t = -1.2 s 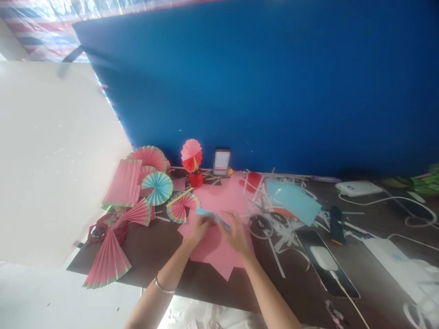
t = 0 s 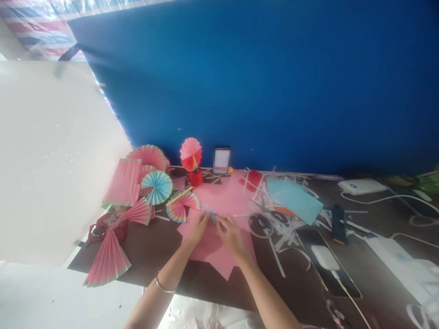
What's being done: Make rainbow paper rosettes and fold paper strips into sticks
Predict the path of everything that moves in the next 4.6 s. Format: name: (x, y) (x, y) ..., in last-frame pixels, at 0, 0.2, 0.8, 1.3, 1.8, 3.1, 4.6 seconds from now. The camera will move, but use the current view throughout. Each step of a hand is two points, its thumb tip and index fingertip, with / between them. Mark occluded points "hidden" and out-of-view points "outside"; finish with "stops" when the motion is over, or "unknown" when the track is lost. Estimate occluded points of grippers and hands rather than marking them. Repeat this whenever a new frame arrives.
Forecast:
light blue folded paper strip: (212, 217) (212, 215) (210, 214) (208, 215) (222, 229) (213, 220) (210, 214)
left hand: (211, 213)/(213, 214) (211, 213)/(212, 215) (212, 215)/(216, 219) (211, 214)/(215, 219) (209, 212)/(211, 221) (204, 208)/(204, 219) (210, 212)/(210, 213)
right hand: (219, 221)/(212, 218) (220, 219)/(216, 218) (218, 223)/(211, 215) (216, 224)/(210, 218) (216, 220)/(216, 223) (217, 221)/(219, 230) (219, 216)/(221, 226)

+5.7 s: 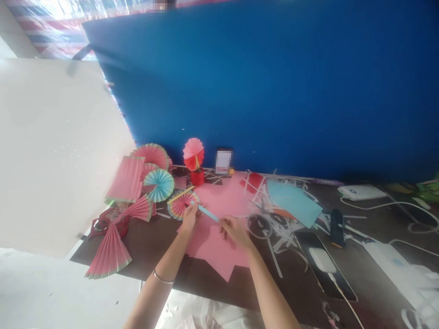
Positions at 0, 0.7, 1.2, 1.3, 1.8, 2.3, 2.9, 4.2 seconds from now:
left hand: (199, 202)/(203, 203) (197, 201)/(201, 201) (196, 200)/(201, 199) (202, 203)/(205, 202) (213, 212)/(218, 213) (204, 205)/(209, 204) (195, 199)/(201, 198) (208, 215)/(213, 213)
right hand: (220, 220)/(221, 228) (219, 220)/(220, 229) (221, 221)/(221, 229) (222, 221)/(221, 228) (219, 221)/(216, 226) (222, 220)/(219, 225) (224, 217)/(222, 227) (230, 219)/(223, 220)

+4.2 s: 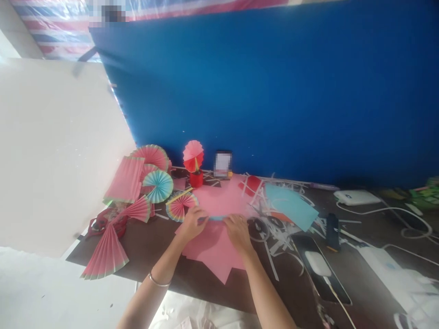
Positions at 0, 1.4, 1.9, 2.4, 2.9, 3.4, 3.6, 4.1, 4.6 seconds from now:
light blue folded paper strip: (216, 218) (211, 218) (211, 217) (208, 218) (207, 217) (213, 218) stops
right hand: (228, 222)/(222, 222) (219, 219)/(217, 223) (219, 218)/(217, 221) (218, 219)/(218, 221) (218, 219)/(218, 221) (218, 218)/(219, 221) (220, 218)/(221, 221) stops

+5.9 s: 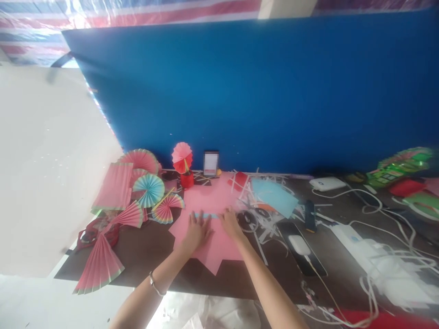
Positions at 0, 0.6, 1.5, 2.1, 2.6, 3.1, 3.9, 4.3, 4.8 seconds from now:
thin roll of white tape: (246, 221) (246, 221) (246, 221) (246, 221) (246, 221) (246, 221) (247, 218) (248, 211) (222, 222)
left hand: (210, 229)/(210, 215) (210, 228)/(210, 215) (200, 218)/(204, 218) (199, 219)/(202, 221) (199, 221)/(200, 225) (195, 222)/(205, 217) (199, 224)/(207, 216) (206, 225)/(214, 217) (223, 238)/(231, 228)
right hand: (219, 213)/(220, 215) (222, 213)/(220, 215) (216, 219)/(214, 219) (213, 218)/(211, 221) (214, 221)/(213, 224) (215, 222)/(210, 222) (243, 227)/(238, 223) (250, 222)/(247, 219) (236, 230)/(234, 224)

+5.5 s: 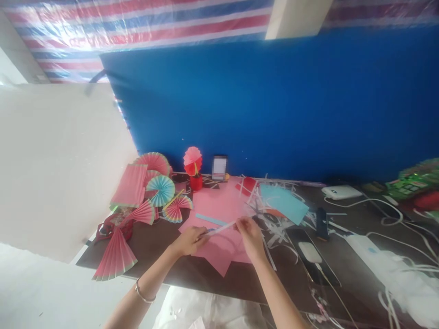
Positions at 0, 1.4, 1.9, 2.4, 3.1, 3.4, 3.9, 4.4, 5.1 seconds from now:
light blue folded paper strip: (211, 220) (210, 221) (211, 221) (213, 220) (213, 220) (213, 220) (213, 220) (217, 220) (228, 220)
thin roll of white tape: (198, 237) (184, 208) (184, 209) (190, 206) (205, 210) (225, 214) (231, 210) (228, 207) (228, 207)
left hand: (207, 234)/(205, 240) (185, 219)/(191, 214) (188, 219)/(193, 211) (195, 219)/(200, 212) (211, 227)/(217, 219) (227, 219)/(232, 218) (219, 212)/(225, 209) (209, 219)/(206, 216) (224, 227)/(221, 226)
right hand: (236, 220)/(237, 221) (229, 228)/(227, 230) (230, 230)/(228, 231) (230, 228)/(232, 220) (223, 226)/(218, 227) (239, 228)/(232, 226) (268, 233)/(267, 230) (250, 240)/(248, 239) (237, 217)/(247, 209)

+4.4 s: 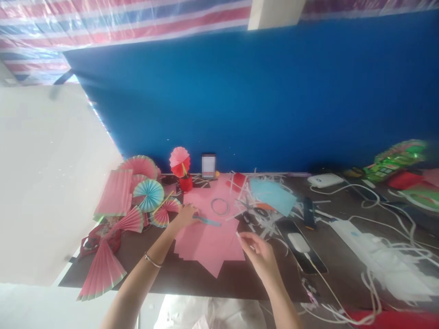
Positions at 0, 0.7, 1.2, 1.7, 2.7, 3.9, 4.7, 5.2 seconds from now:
light blue folded paper strip: (206, 221) (212, 223) (214, 237) (211, 217) (208, 216) (199, 215) stops
left hand: (201, 219)/(198, 216) (214, 228)/(212, 227) (212, 216)/(212, 216) (206, 212)/(207, 212) (210, 215)/(212, 215) (199, 212)/(203, 211) (200, 211)/(206, 211) (196, 210)/(202, 209)
right hand: (240, 238)/(239, 237) (226, 216)/(237, 207) (216, 216)/(217, 202) (217, 215)/(216, 217) (212, 213)/(211, 216) (208, 211)/(208, 214) (208, 214)/(207, 215) (212, 214)/(210, 213)

